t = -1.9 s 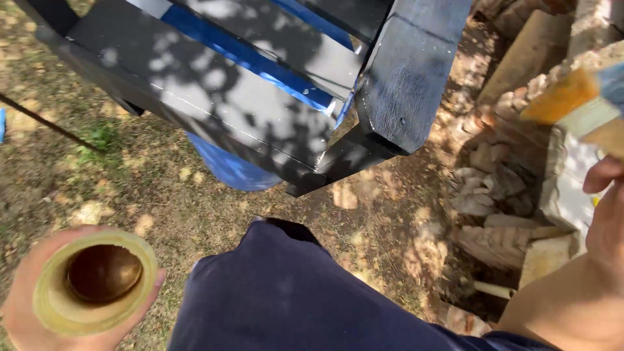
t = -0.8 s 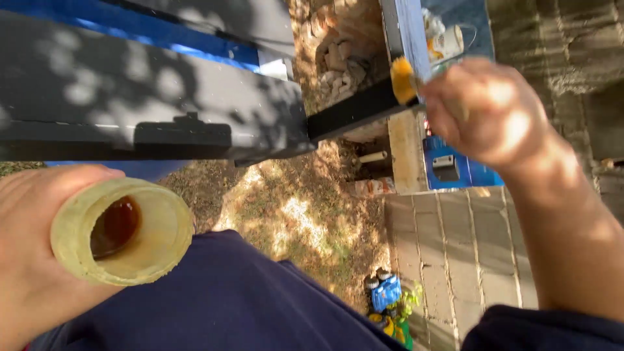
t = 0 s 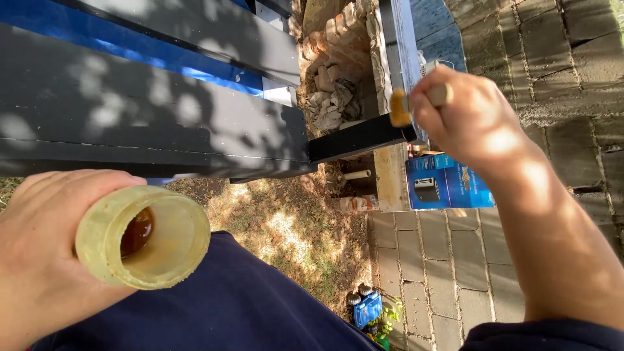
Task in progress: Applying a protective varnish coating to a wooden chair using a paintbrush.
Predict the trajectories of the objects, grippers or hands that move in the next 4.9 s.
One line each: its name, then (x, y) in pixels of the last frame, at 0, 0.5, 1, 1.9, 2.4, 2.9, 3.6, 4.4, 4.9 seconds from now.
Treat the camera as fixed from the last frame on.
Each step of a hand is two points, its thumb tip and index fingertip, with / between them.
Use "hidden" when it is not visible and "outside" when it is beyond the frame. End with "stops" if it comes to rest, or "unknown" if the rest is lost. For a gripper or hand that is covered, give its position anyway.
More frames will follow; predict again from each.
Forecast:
yellowish glass varnish jar: (139, 236) (132, 236) (124, 228) (129, 211) (117, 151) (181, 80) (176, 85) (184, 94) (173, 92)
wooden-handled paintbrush: (417, 102) (406, 83) (407, 96) (405, 37) (366, 113) (309, 223) (304, 124) (293, 127) (299, 93)
left hand: (158, 263)/(142, 190) (154, 261)/(128, 182) (149, 255)/(119, 177) (152, 240)/(122, 158) (97, 96)/(81, 63) (176, 48)/outside (162, 37)/outside (158, 45)/outside (142, 66)/(135, 4)
right hand: (418, 97)/(417, 101) (404, 65)/(407, 82) (406, 92)/(409, 101) (406, 36)/(404, 26) unknown

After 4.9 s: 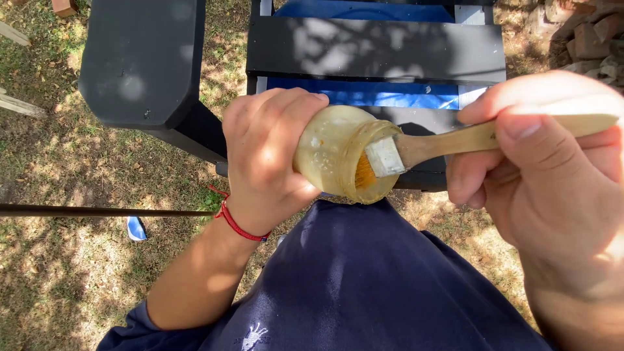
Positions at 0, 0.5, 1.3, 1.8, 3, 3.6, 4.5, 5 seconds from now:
yellowish glass varnish jar: (343, 153) (348, 143) (339, 172) (339, 197) (320, 186) (320, 185) (324, 183) (318, 191)
wooden-handled paintbrush: (444, 144) (460, 124) outside outside outside outside outside outside
left hand: (326, 139)/(321, 104) (327, 156)/(325, 104) (349, 190)/(327, 141) (341, 189)/(325, 157) (295, 180)/(313, 162) (302, 183)/(311, 166) (314, 186)/(315, 163) (301, 187)/(311, 171)
right hand: (511, 113)/(470, 113) (535, 107)/(492, 153) outside outside outside outside outside outside

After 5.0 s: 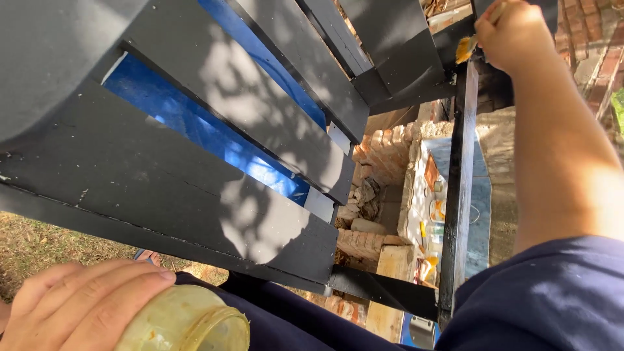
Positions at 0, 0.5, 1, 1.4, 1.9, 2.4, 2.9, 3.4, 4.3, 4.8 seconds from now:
yellowish glass varnish jar: (183, 325) (183, 333) (192, 338) (197, 348) outside outside outside outside outside outside
wooden-handled paintbrush: (480, 35) (472, 66) (464, 97) (452, 96) (451, 93) (458, 109) (459, 164) (474, 123) (460, 155) (465, 250)
left hand: (158, 322)/(174, 275) outside/(170, 281) outside/(181, 284) outside/(184, 290) outside/(185, 291) outside/(189, 296) outside/(189, 297) outside/(184, 312) outside/(195, 318) outside/(208, 311)
right hand: (487, 22)/(488, 43) (482, 51)/(475, 73) (463, 89)/(465, 99) (447, 86)/(450, 96) (446, 84)/(454, 90) (453, 89)/(461, 112) (453, 144)/(465, 163) (473, 114)/(472, 124) (456, 143)/(455, 150) (460, 237)/(472, 250)

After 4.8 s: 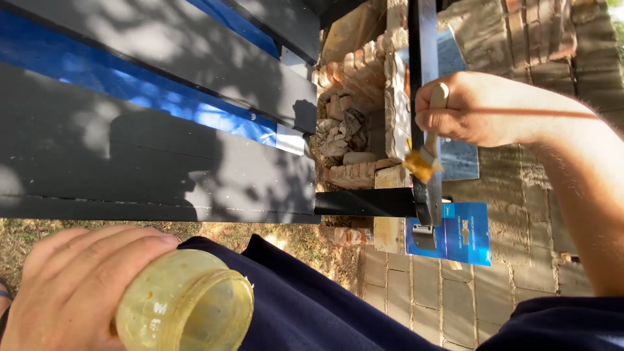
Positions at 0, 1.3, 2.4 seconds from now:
yellowish glass varnish jar: (183, 302) (158, 326) outside
wooden-handled paintbrush: (431, 137) (410, 118) (472, 288)
left hand: (171, 299)/(171, 245) (131, 333)/(154, 260) (190, 342)/(199, 286)
right hand: (425, 124)/(438, 135) (400, 124)/(422, 126) (455, 289)/(458, 281)

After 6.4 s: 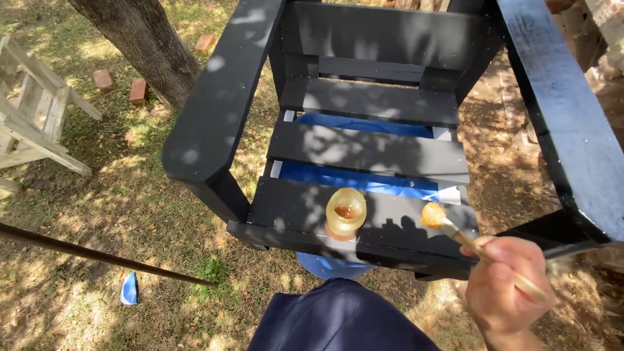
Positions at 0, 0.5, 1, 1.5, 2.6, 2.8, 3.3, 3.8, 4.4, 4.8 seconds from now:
yellowish glass varnish jar: (345, 214) (345, 214) (345, 214) (345, 214) (248, 329) outside outside outside outside outside
wooden-handled paintbrush: (473, 247) (465, 228) (476, 249) (483, 259) (377, 250) (287, 307) outside outside outside outside
right hand: (494, 261)/(491, 250) (492, 253)/(483, 239) (506, 276)/(495, 259) (514, 280)/(505, 267) (404, 278)/(409, 255) (321, 337)/(322, 299) outside outside outside outside

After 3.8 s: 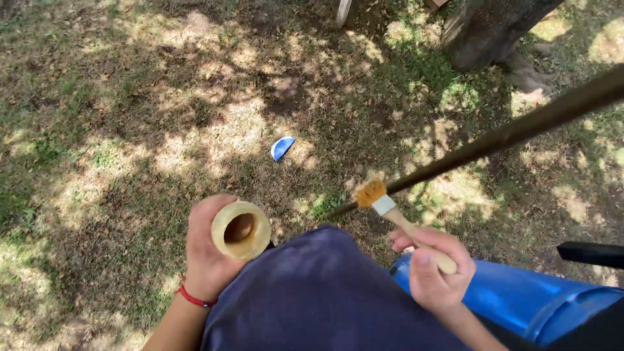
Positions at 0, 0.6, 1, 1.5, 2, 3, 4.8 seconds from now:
yellowish glass varnish jar: (240, 230) outside outside (580, 36) outside outside outside
wooden-handled paintbrush: (400, 220) (407, 101) (465, 96) (472, 168) outside outside hidden
left hand: (262, 232)/(235, 200) outside outside (564, 54)/(575, 49) outside outside outside
right hand: (419, 251)/(417, 232) (399, 113)/(398, 112) (440, 102)/(450, 98) (452, 156)/(459, 163) outside outside unknown

